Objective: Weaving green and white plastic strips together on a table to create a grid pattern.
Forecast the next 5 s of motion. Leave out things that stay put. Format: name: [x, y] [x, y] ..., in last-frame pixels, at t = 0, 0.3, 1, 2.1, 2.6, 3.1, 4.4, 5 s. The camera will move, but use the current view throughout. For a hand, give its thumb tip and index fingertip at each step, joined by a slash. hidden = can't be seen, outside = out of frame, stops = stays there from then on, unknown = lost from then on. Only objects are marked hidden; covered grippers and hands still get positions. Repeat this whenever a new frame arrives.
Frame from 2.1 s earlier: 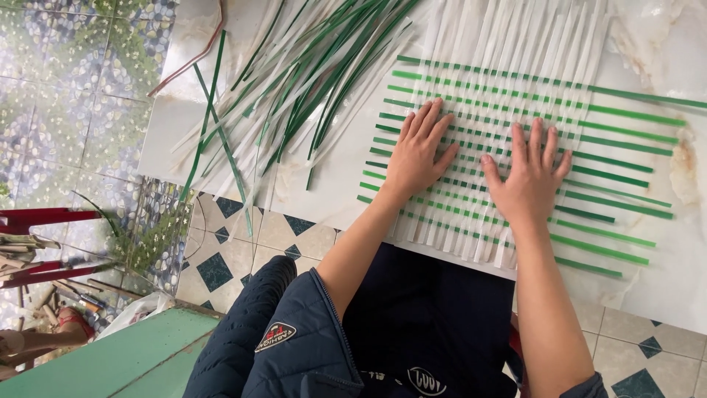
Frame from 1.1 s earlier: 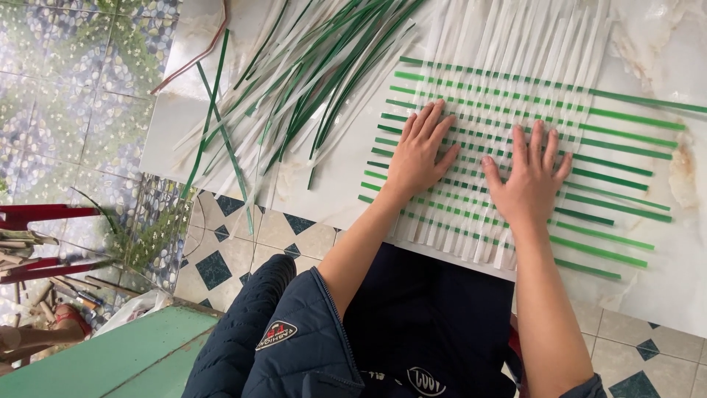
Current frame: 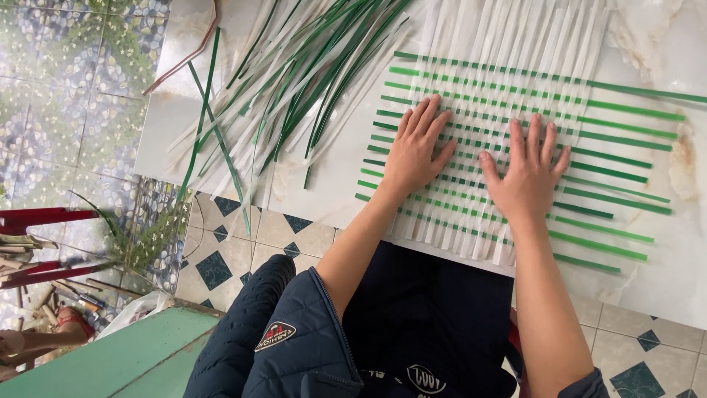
left hand: [455, 142]/[450, 113] [455, 142]/[449, 112] [455, 142]/[448, 112] [326, 128]/[330, 115] [317, 116]/[313, 111] [300, 107]/[303, 109] [316, 95]/[318, 100] [284, 76]/[283, 76]

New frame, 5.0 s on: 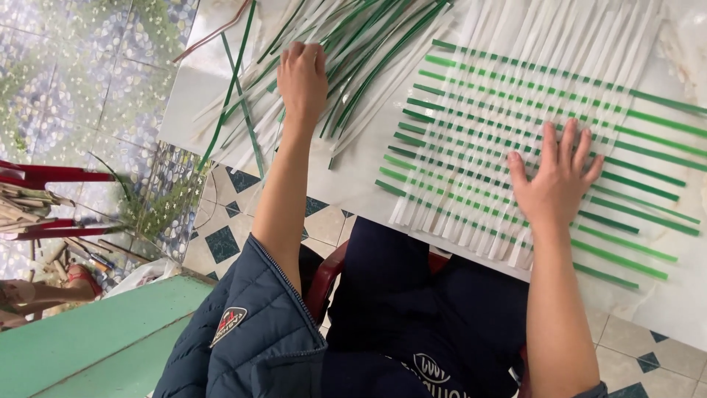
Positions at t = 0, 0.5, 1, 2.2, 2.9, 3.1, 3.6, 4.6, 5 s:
long white plastic strip: hidden hidden hidden hidden hidden [261, 62] [218, 70] [244, 33] [469, 103]
left hand: [317, 54]/[316, 54] [332, 60]/[332, 46] [312, 38]/[307, 25] [292, 53]/[298, 50] [269, 51]/[274, 50] [266, 58]/[266, 56] [233, 66]/[231, 62] [258, 41]/[257, 51] [455, 121]/[455, 119]
right hand: [513, 153]/[547, 124] [511, 152]/[545, 123] [512, 150]/[546, 123] [514, 153]/[549, 124] [512, 152]/[548, 125] [513, 153]/[548, 126] [514, 154]/[550, 126] [516, 154]/[547, 128] [560, 151]/[523, 109]

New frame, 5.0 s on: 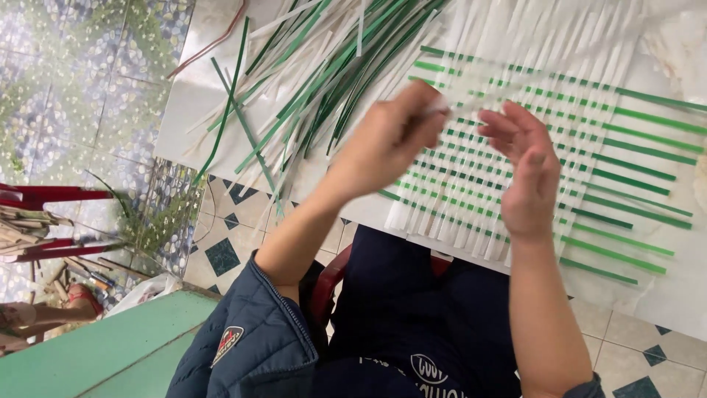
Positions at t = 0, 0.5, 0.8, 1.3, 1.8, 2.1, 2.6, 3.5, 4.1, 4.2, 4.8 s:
thin white plastic strip: [514, 88] [647, 158] [642, 191] [611, 185] [608, 178] [605, 176] stops
long white plastic strip: [453, 106] [534, 126] [536, 126] [529, 129] [544, 149] [547, 148] [570, 160] [514, 159] [636, 172] [626, 171] [616, 170]
white plastic strip: [451, 104] [540, 117] [548, 111] [539, 118] [555, 133] [559, 133] [581, 147] [530, 140] [351, 73] [341, 75] [336, 72]
left hand: [441, 124]/[440, 121] [534, 143]/[529, 148] [545, 128]/[535, 140] [532, 128]/[536, 143] [556, 147]/[551, 154] [555, 150]/[551, 150] [573, 167]/[568, 172] [535, 164]/[533, 172] [353, 88]/[351, 92] [340, 90]/[338, 100] [331, 92]/[330, 82]
right hand: [543, 149]/[507, 109] [645, 173]/[591, 162] [624, 207]/[599, 208] [610, 204]/[612, 192] [601, 191]/[614, 187] [609, 185]/[624, 183] [558, 195]/[559, 192] [536, 203]/[529, 206] [623, 188]/[624, 192] [616, 186]/[616, 190] [608, 185]/[612, 192]

